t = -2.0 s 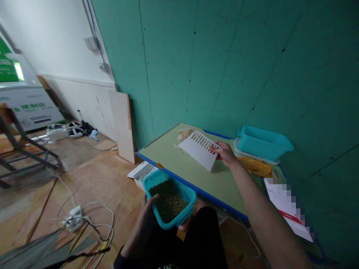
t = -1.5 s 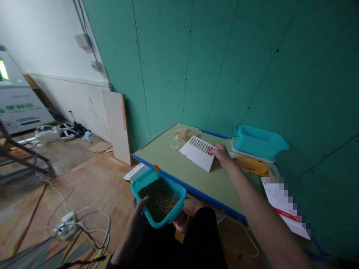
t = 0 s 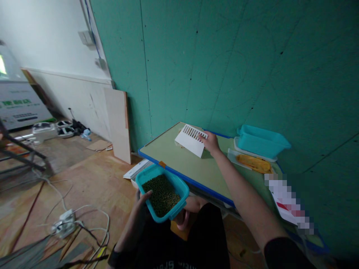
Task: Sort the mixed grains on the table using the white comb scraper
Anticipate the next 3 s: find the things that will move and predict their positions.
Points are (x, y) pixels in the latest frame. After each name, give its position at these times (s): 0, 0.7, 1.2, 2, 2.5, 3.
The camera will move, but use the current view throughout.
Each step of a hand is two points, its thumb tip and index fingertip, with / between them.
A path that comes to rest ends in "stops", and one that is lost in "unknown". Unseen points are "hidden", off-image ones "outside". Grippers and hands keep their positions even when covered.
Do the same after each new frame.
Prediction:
white comb scraper: (192, 140) (191, 140) (189, 141) (183, 143) (178, 141) (182, 147)
teal container of green beans: (162, 193) (163, 194) (163, 193) (160, 192) (152, 189) (158, 192)
left hand: (154, 189)/(148, 181) (153, 189)/(150, 181) (153, 188)/(150, 180) (150, 189)/(148, 181) (143, 187)/(139, 181) (148, 189)/(142, 183)
right hand: (197, 136)/(199, 135) (197, 136)/(197, 135) (193, 136)/(196, 136) (186, 137)/(189, 137) (183, 137)/(183, 138) (191, 143)/(188, 143)

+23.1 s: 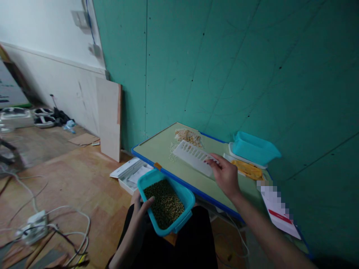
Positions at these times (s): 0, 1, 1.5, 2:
white comb scraper: (194, 158) (188, 154) (186, 157) (183, 159)
right hand: (208, 159)/(205, 156) (198, 153)/(196, 151) (198, 155)/(196, 153) (196, 158)/(193, 156)

